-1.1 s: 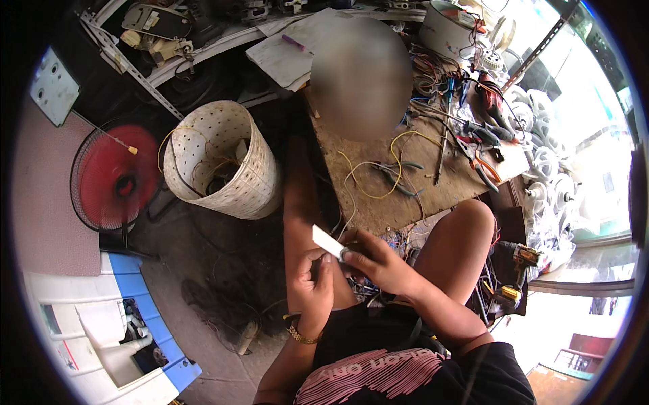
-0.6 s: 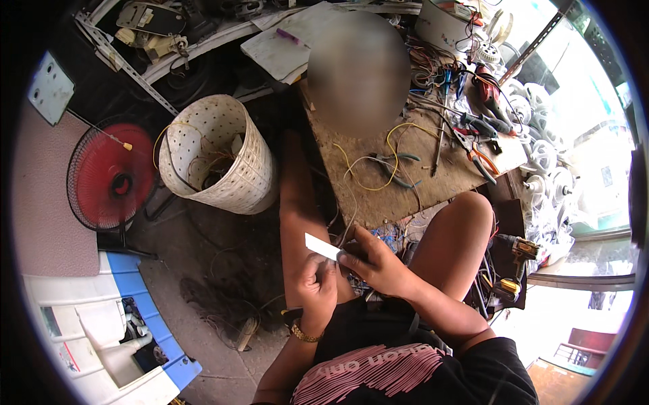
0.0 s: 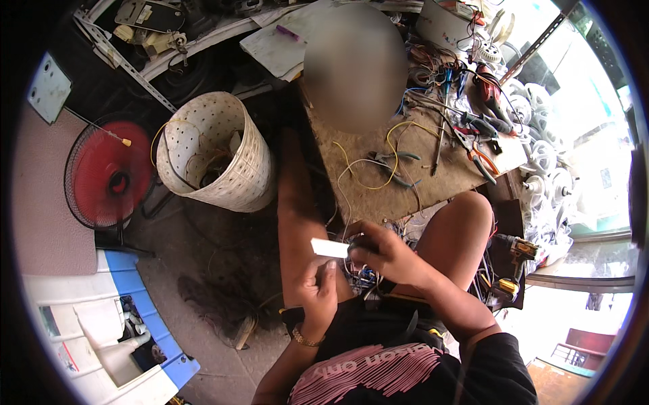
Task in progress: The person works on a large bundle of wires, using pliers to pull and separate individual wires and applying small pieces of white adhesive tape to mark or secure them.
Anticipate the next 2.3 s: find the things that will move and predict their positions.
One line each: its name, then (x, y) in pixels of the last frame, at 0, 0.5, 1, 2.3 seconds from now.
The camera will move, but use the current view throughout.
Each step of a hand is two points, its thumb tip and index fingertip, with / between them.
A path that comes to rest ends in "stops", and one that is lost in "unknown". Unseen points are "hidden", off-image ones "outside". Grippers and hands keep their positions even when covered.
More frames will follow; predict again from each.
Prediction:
utility knife with bright blade: (339, 250) (334, 258) (348, 247) (344, 266)
right hand: (352, 249)/(349, 239) (345, 260)/(348, 254) (361, 248)/(354, 235) (354, 268)/(352, 261)

